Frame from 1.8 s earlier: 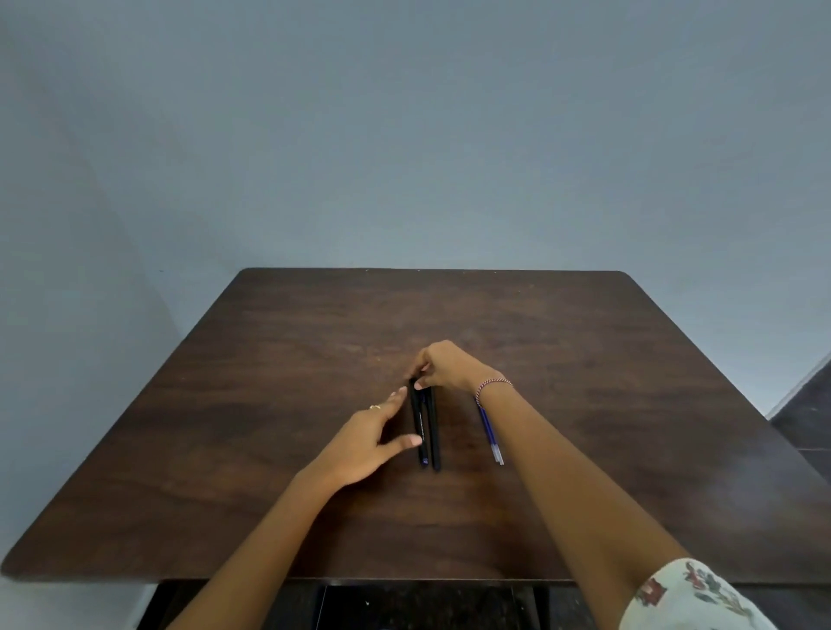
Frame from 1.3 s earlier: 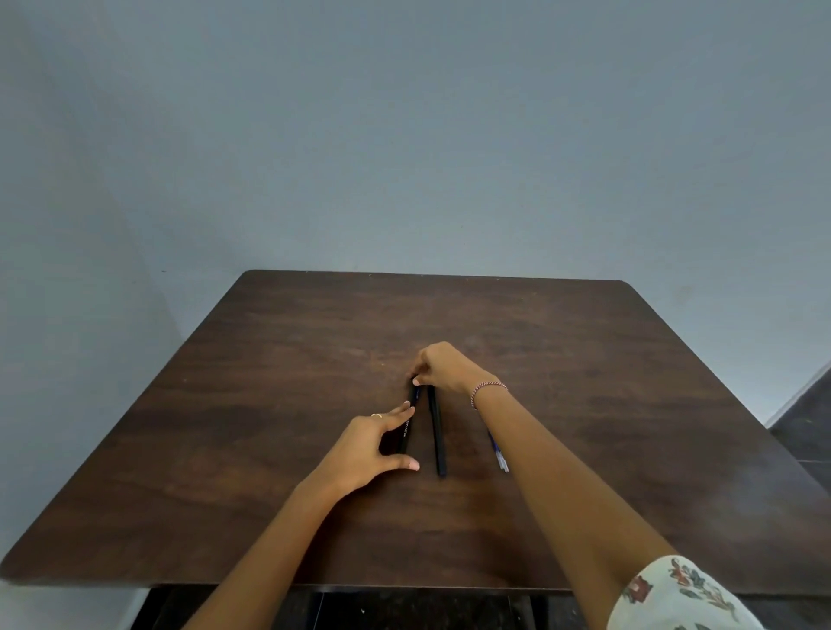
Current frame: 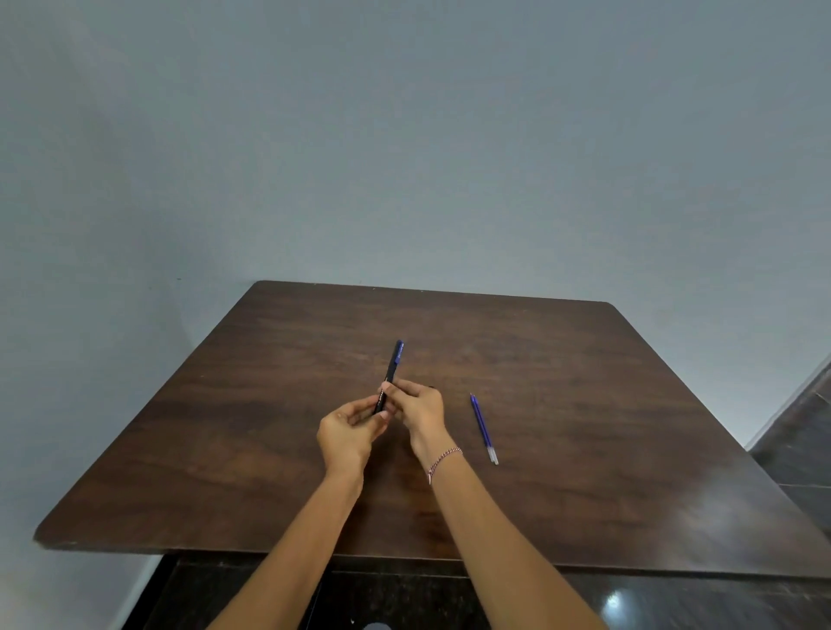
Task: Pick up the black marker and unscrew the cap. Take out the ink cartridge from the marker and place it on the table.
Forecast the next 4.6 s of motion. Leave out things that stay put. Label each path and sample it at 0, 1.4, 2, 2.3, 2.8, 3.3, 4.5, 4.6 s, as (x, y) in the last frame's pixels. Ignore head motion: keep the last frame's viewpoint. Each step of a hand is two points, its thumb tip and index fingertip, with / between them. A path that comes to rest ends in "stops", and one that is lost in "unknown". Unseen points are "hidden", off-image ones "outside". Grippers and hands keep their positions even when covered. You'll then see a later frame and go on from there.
black pen barrel: (384, 392) (392, 441) (389, 442) (387, 441) (392, 445) (397, 440) (395, 444) (394, 446)
black pen cap: (397, 353) (394, 385) (380, 384) (371, 382) (344, 374) (377, 397) hidden hidden
left hand: (388, 416)/(379, 398) (392, 393)/(411, 385) (381, 389)/(392, 388) (374, 388)/(386, 378) (353, 384)/(352, 380) (372, 405)/(367, 395) (379, 389)/(396, 378) (384, 392)/(396, 379)
right hand: (382, 390)/(384, 387) (386, 437)/(377, 429) (384, 444)/(372, 439) (384, 445)/(370, 437) (386, 440)/(376, 425) (389, 433)/(384, 421) (390, 435)/(390, 415) (388, 438)/(392, 416)

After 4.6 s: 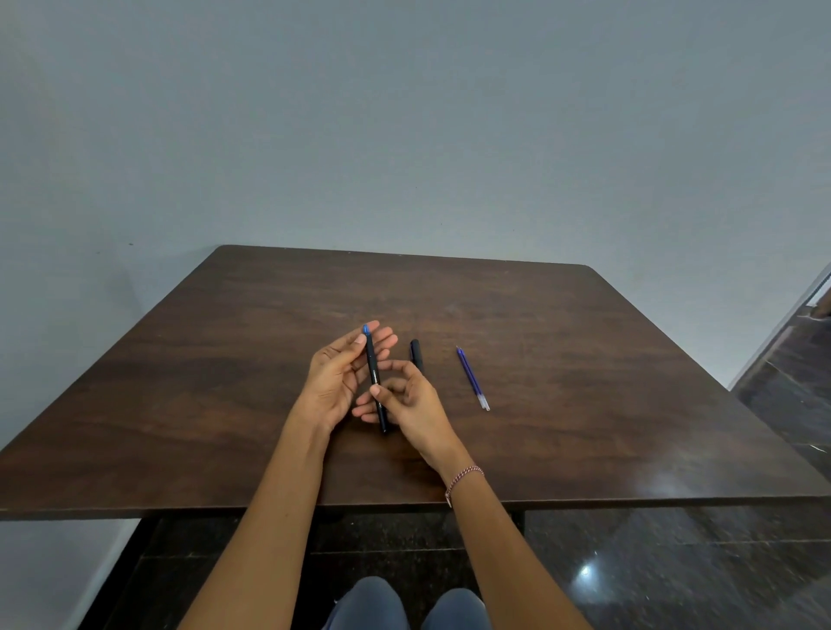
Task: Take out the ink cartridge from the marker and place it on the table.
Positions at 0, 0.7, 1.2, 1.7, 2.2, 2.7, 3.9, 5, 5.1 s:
black pen barrel: (378, 396) (365, 407) (366, 405) (368, 409) (366, 404) (373, 404) stops
blue-tipped black pen grip section: (369, 339) (363, 347) (363, 346) (361, 349) (347, 349) (360, 346) (369, 344) stops
left hand: (365, 340)/(378, 326) (366, 346)/(365, 334) (361, 340)/(382, 332) (363, 345)/(376, 342) (352, 345)/(358, 337) (360, 342)/(374, 330) (363, 350)/(372, 328) stops
right hand: (372, 386)/(375, 364) (360, 400)/(364, 373) (356, 399)/(355, 377) (359, 397)/(357, 376) (358, 395)/(359, 373) (368, 391)/(357, 378) (368, 397)/(358, 382) stops

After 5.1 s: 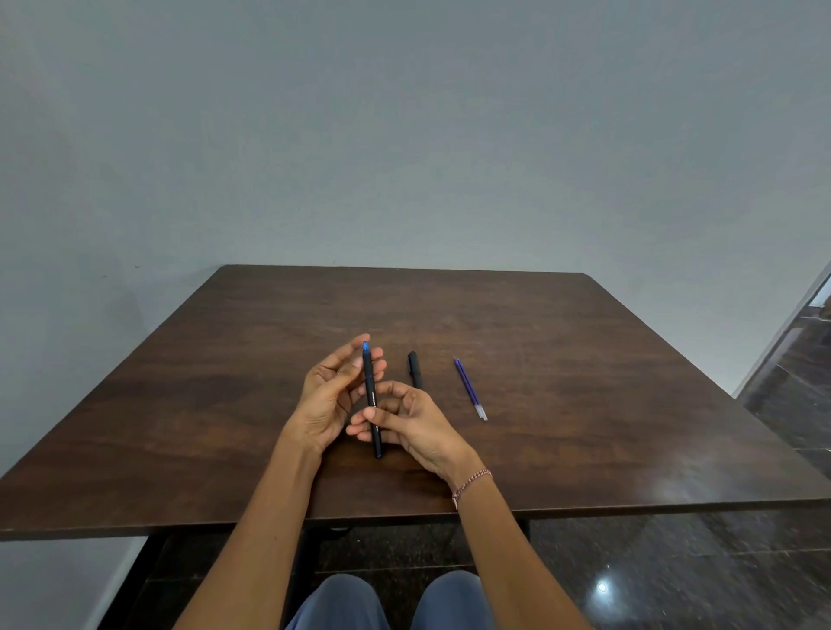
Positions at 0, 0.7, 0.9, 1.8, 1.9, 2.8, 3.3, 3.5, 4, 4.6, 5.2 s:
blue-tipped black pen grip section: (366, 357) (365, 356) (363, 356) (363, 356) (364, 357) (364, 355) (363, 354) (359, 353) (345, 348) (326, 351) (326, 372)
thin dark ink cartridge: hidden hidden hidden hidden hidden hidden hidden hidden (356, 376) (353, 362) (370, 347)
left hand: (361, 360)/(367, 336) (359, 358)/(369, 338) (357, 359)/(365, 336) (363, 361)/(371, 347) (363, 360)/(372, 349) (358, 355)/(376, 349) (356, 352)/(374, 350) (360, 354)/(361, 351) (344, 348)/(343, 344) (326, 351)/(320, 344) (331, 369)/(316, 361)

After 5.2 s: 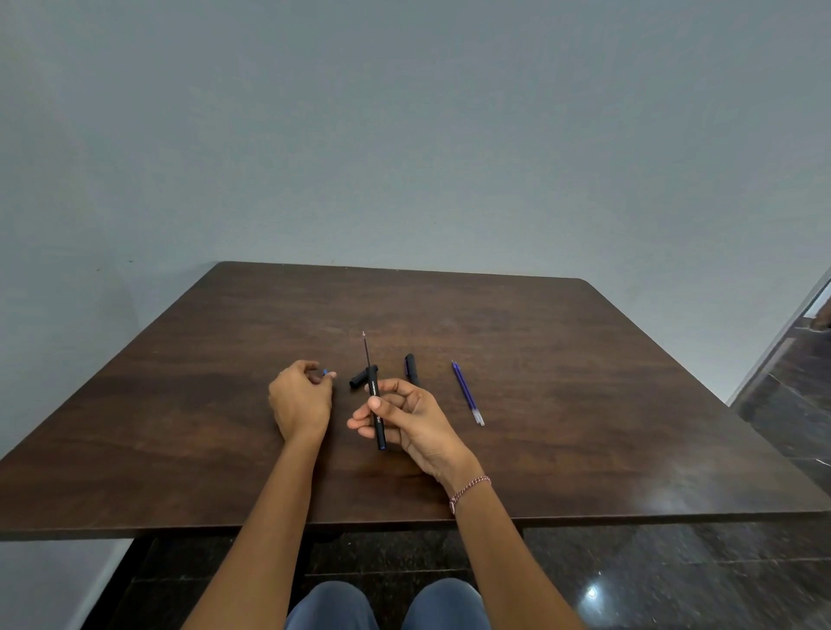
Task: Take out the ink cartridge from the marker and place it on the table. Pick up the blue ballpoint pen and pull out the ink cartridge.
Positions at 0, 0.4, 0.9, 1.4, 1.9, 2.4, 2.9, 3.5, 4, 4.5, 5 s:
black pen barrel: (377, 409) (379, 399) (368, 407) (363, 412) (360, 417) (356, 420) (356, 419) (359, 416) (360, 414) (391, 383) (390, 384)
thin dark ink cartridge: (367, 349) (378, 339) (362, 349) (356, 357) (346, 355) (307, 337) (271, 388) (275, 395) stops
left hand: (328, 370)/(312, 362) (314, 353)/(308, 345) (354, 357)/(360, 351) (354, 360)/(354, 352) (344, 342)/(340, 336) (291, 306)/(286, 304) (279, 353)/(270, 357) (285, 361)/(270, 363) (306, 352)/(302, 354) (377, 387)/(380, 371) (392, 407)/(390, 379)
right hand: (368, 401)/(365, 390) (372, 390)/(367, 390) (363, 398)/(359, 390) (356, 407)/(355, 396) (351, 410)/(355, 399) (346, 417)/(352, 404) (348, 415)/(354, 402) (349, 411)/(355, 397) (351, 409)/(357, 395) (382, 382)/(391, 369) (387, 384)/(391, 373)

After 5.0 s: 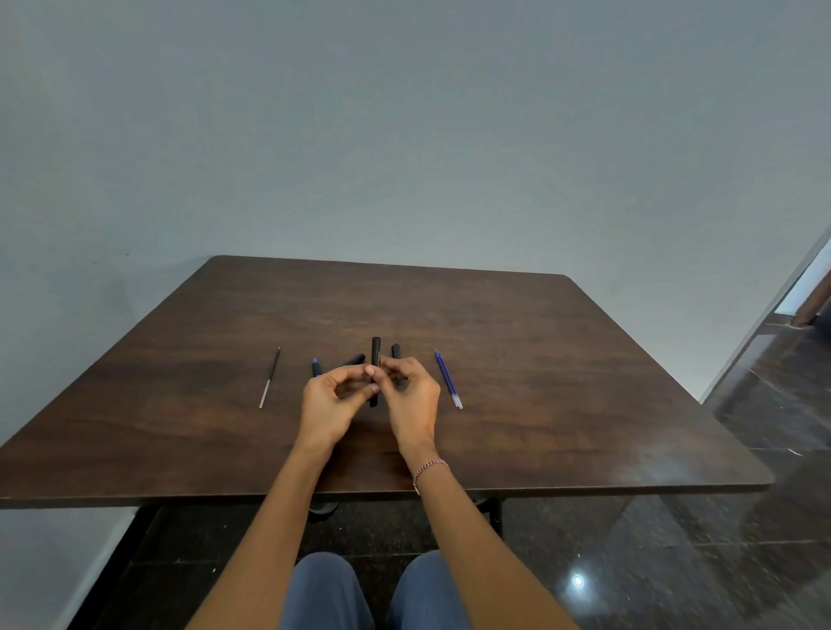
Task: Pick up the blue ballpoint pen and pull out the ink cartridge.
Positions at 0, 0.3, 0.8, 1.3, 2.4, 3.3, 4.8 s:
black pen barrel: (375, 370) (370, 374) (375, 375) (375, 374) (376, 373) (371, 372) (311, 364)
blue ink cartridge: (449, 379) (449, 379) (449, 379) (451, 381) (454, 355) (383, 314) (306, 320)
left hand: (377, 391)/(375, 366) (378, 388)/(370, 372) (384, 386)/(373, 374) (384, 386)/(373, 374) (379, 388)/(372, 372) (377, 387)/(368, 373) (321, 375)/(309, 365)
right hand: (372, 370)/(376, 360) (438, 341)/(440, 344) (443, 366)/(455, 367) (448, 362)/(455, 363) (449, 334)/(452, 328) (387, 310)/(391, 294) (321, 360)/(317, 359)

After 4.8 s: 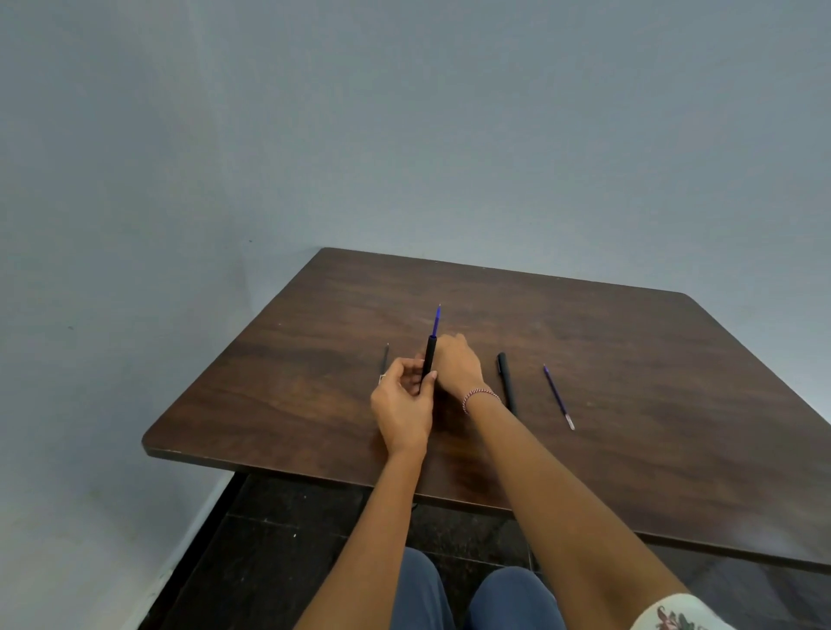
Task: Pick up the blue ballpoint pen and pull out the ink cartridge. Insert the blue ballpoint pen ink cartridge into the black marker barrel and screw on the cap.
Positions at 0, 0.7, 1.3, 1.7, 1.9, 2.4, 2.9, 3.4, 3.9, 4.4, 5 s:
black pen barrel: (427, 364) (474, 381) (486, 385) (485, 388) (485, 389) (485, 390) (494, 400) (491, 397) (499, 402) stops
blue-tipped black pen grip section: hidden (531, 339) (546, 336) (548, 334) (553, 335) (546, 345) (546, 390) (550, 388) (553, 387) (553, 389) (555, 394)
blue ink cartridge: (436, 322) (496, 344) (518, 350) (520, 354) (521, 354) (521, 360) hidden hidden hidden hidden hidden
left hand: (436, 375)/(427, 364) (477, 399)/(472, 384) (484, 404)/(480, 385) (485, 405)/(483, 385) (485, 405)/(481, 385) (483, 404)/(481, 384) (489, 404)/(495, 386) (486, 403)/(492, 385) (494, 418)/(498, 399) (498, 422)/(496, 404) (499, 426)/(498, 406)
right hand: (429, 359)/(424, 358) (537, 323)/(539, 324) (556, 321)/(559, 321) (558, 319)/(563, 319) (564, 321)/(567, 320) (552, 334)/(556, 332) (551, 379)/(554, 372) (534, 386)/(548, 368) (534, 388)/(549, 382) (534, 394)/(539, 370) (524, 400)/(537, 368)

